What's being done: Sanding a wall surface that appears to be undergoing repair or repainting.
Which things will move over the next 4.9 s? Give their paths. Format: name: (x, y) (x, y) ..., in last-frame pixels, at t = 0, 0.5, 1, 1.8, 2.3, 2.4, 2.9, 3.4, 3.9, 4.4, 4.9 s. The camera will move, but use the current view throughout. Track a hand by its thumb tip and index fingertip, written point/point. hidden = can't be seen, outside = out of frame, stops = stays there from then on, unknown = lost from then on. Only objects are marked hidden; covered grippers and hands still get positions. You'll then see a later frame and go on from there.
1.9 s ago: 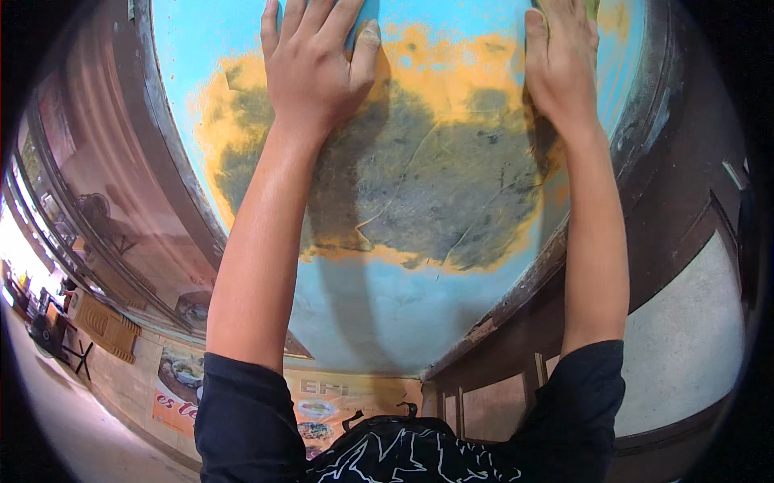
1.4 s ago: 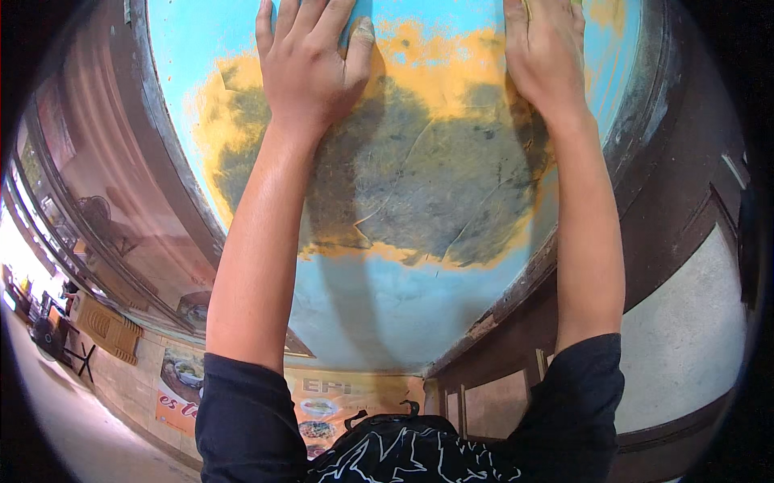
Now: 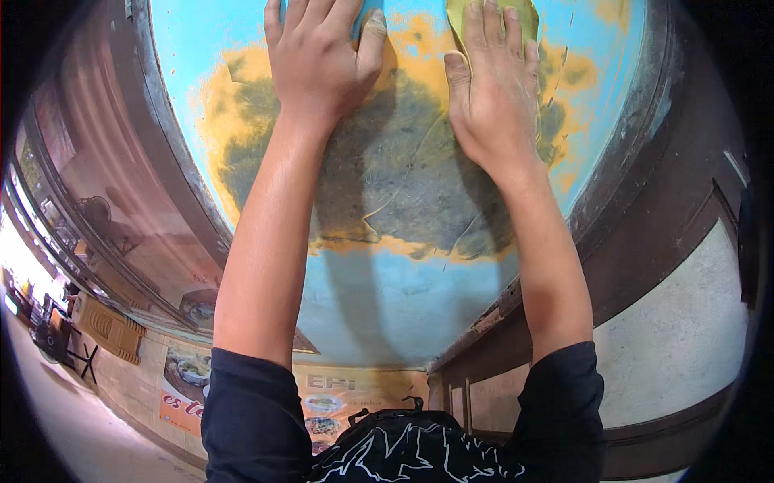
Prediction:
yellow-green sandpaper sheet: (492, 19) (476, 22) (473, 16) (571, 64) (612, 95) hidden hidden hidden (620, 67) (621, 61) (613, 70)
left hand: (363, 24)/outside (371, 24)/outside (386, 31)/outside (476, 50)/outside (528, 77)/(538, 24) unknown
right hand: (450, 40)/outside (430, 40)/outside (429, 34)/outside (521, 18)/outside (584, 91)/(598, 53) unknown

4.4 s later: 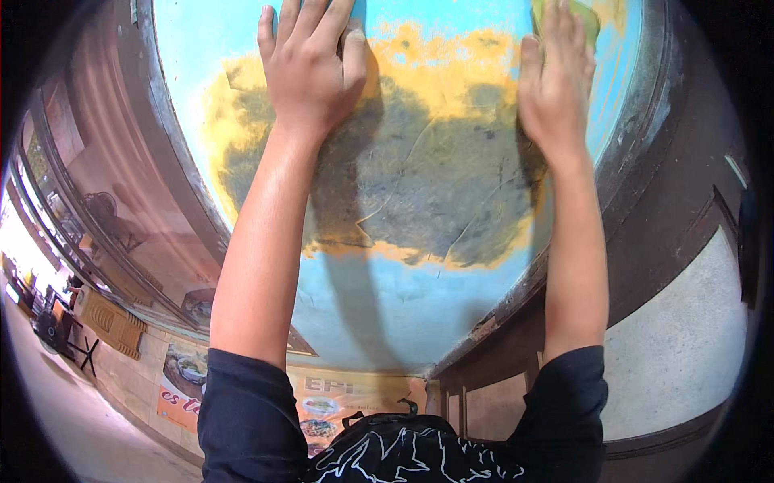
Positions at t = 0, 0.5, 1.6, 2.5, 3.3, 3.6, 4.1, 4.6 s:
yellow-green sandpaper sheet: (566, 27) (556, 43) (581, 85) (614, 109) (595, 159) (614, 155) (613, 170) (613, 186)
right hand: (525, 39)/outside (523, 67)/(542, 25) (546, 109)/(567, 71) (586, 123)/(604, 85) (571, 175)/(590, 142) (588, 165)/(606, 135) (588, 182)/(604, 154) (594, 192)/(610, 166)

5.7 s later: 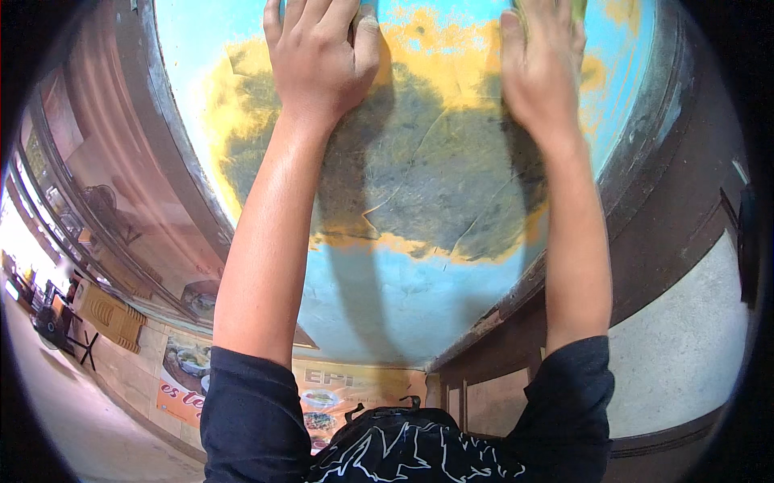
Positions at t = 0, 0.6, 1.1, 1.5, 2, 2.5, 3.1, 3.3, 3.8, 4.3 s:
yellow-green sandpaper sheet: (551, 8) outside outside outside hidden hidden hidden outside outside outside
left hand: (357, 17)/outside outside outside unknown
right hand: (510, 8)/outside outside outside outside outside outside outside outside outside outside

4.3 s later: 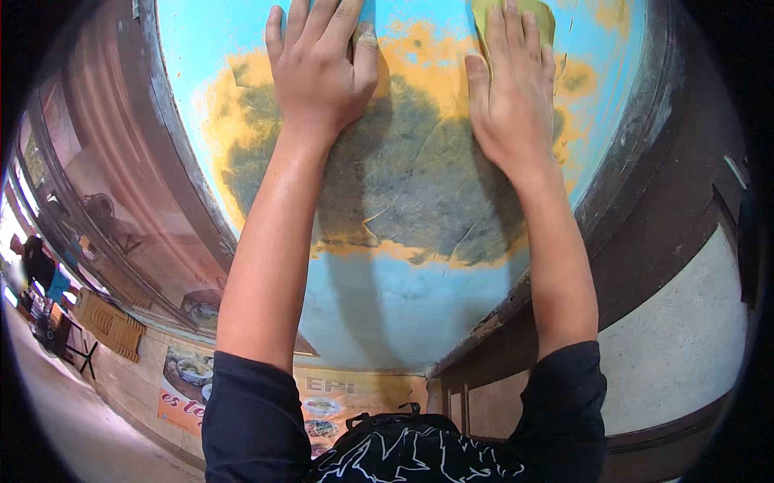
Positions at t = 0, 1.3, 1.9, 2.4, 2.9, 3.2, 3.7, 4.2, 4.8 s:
yellow-green sandpaper sheet: (513, 25) (607, 47) (620, 29) (621, 39) (629, 61) (634, 59) (632, 40) (622, 31) (592, 27)
left hand: (354, 31)/outside (388, 6)/outside (382, 4)/outside (376, 5)/outside (389, 11)/outside (399, 14)/outside (392, 14)/outside (383, 13)/outside (366, 11)/outside
right hand: (475, 46)/(503, 9) (570, 64)/(593, 30) (585, 48)/(601, 15) (589, 59)/(604, 23) (604, 83)/(614, 45) (609, 77)/(618, 41) (610, 52)/(621, 18) (590, 52)/(604, 15) (555, 50)/(575, 11)

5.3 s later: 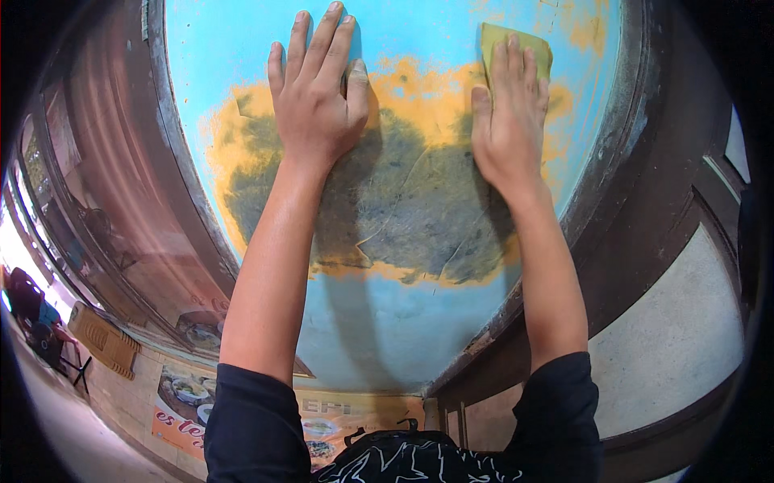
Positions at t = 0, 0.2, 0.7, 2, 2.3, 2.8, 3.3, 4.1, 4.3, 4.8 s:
yellow-green sandpaper sheet: (516, 58) (508, 45) (489, 45) outside (406, 28) (367, 61) (318, 72) (320, 39) (334, 21) (315, 30)
right hand: (478, 79)/(503, 36) (466, 73)/(489, 27) (450, 76)/(472, 27) (387, 30)/outside (356, 69)/(383, 12) (323, 102)/(346, 42) (283, 109)/(297, 49) (340, 94)/(331, 61) (363, 88)/(346, 63) (386, 89)/(362, 63)

